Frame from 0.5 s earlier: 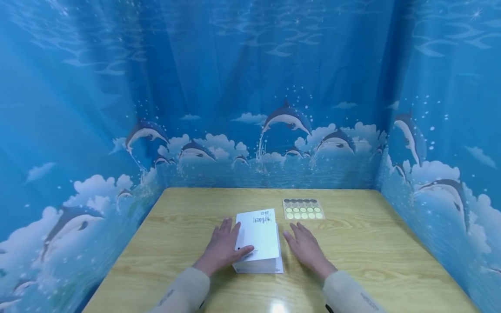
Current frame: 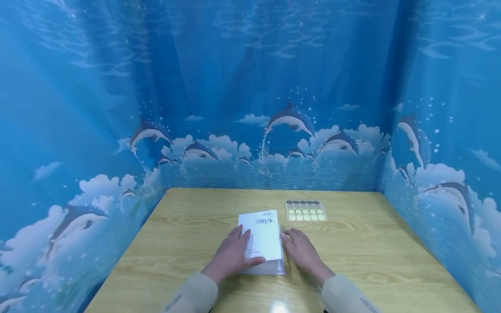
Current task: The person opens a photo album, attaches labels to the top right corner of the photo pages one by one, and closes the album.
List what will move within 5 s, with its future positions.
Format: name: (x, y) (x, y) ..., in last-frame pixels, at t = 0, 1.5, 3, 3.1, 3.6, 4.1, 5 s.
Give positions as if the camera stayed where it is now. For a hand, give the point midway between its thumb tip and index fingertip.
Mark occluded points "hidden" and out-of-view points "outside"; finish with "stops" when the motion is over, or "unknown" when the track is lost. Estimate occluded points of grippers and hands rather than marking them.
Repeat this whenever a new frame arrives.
white photo album: (261, 242) (257, 241) (247, 241) (247, 241) (244, 241) (245, 242) (249, 245)
left hand: (255, 245) (250, 247) (212, 232) (209, 232) (197, 233) (197, 244) (203, 257)
right hand: (283, 233) (271, 250) unknown

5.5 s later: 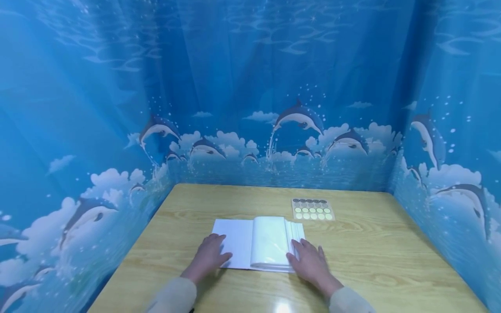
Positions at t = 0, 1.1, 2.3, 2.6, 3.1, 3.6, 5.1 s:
left hand: (227, 246) (263, 251) (263, 248) (261, 246) (255, 245) (250, 243) (262, 236)
right hand: (290, 248) (288, 243) (286, 237) (286, 241) (284, 248) stops

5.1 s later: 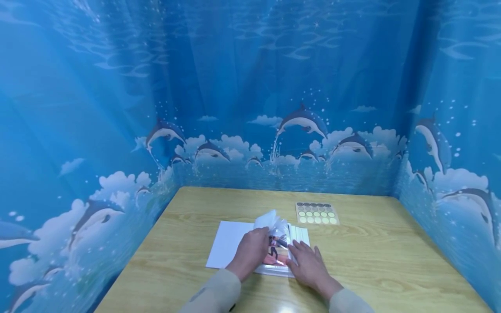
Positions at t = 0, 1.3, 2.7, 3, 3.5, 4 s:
white photo album: (260, 246) (264, 248) (269, 253) stops
left hand: (266, 239) (225, 241) (225, 257) stops
right hand: (287, 253) (293, 256) (298, 260) (299, 261) stops

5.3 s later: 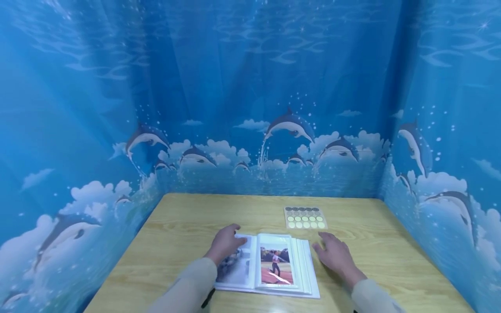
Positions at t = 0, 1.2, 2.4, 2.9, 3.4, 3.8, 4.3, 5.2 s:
sheet of round gold stickers: (305, 218) (305, 218) (302, 209) (297, 210) (297, 206) (290, 209) (283, 216) (283, 229)
left hand: (242, 235) (281, 219) (289, 223) (284, 223) (278, 217) (267, 208) (263, 209) (267, 226)
right hand: (317, 239) (324, 220) (316, 222) (315, 220) (311, 218) (307, 221) (304, 229) (311, 231)

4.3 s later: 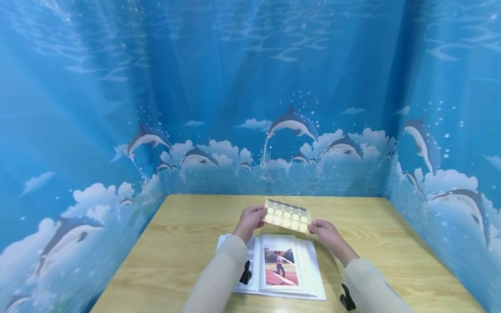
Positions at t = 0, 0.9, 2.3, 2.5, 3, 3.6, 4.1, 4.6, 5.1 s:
sheet of round gold stickers: (287, 217) (288, 230) (284, 246) (283, 247) (283, 249) (283, 249) (289, 252) (295, 256) (311, 260)
round gold sticker: hidden hidden hidden hidden hidden hidden hidden (299, 232) (315, 224)
left hand: (267, 210) (270, 226) (280, 238) (280, 239) (281, 243) (281, 243) (282, 241) (279, 243) (293, 248)
right hand: (309, 229) (316, 232) (280, 236) (281, 236) (283, 237) (283, 238) (289, 237) (302, 232) (319, 225)

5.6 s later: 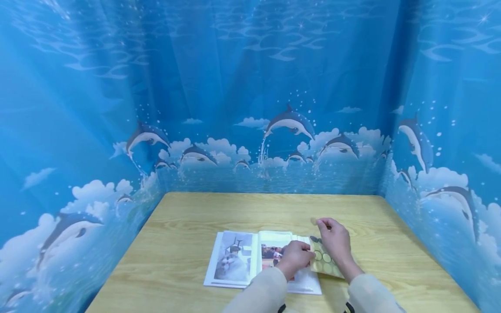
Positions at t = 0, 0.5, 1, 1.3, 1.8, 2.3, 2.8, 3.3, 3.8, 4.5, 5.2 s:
sheet of round gold stickers: (324, 259) (335, 263) stops
round gold sticker: (314, 221) (307, 225) (295, 229) (291, 230) (286, 231) (276, 230) (268, 230) (257, 229) (253, 230) (250, 234) (249, 239)
left hand: (313, 252) (302, 249) (274, 241) (256, 240) (239, 249) (234, 260) (231, 264) stops
right hand: (318, 222) (310, 225) (298, 229) (294, 230) (288, 231) (279, 230) (270, 230) (260, 230) (254, 230) (251, 234) (248, 241)

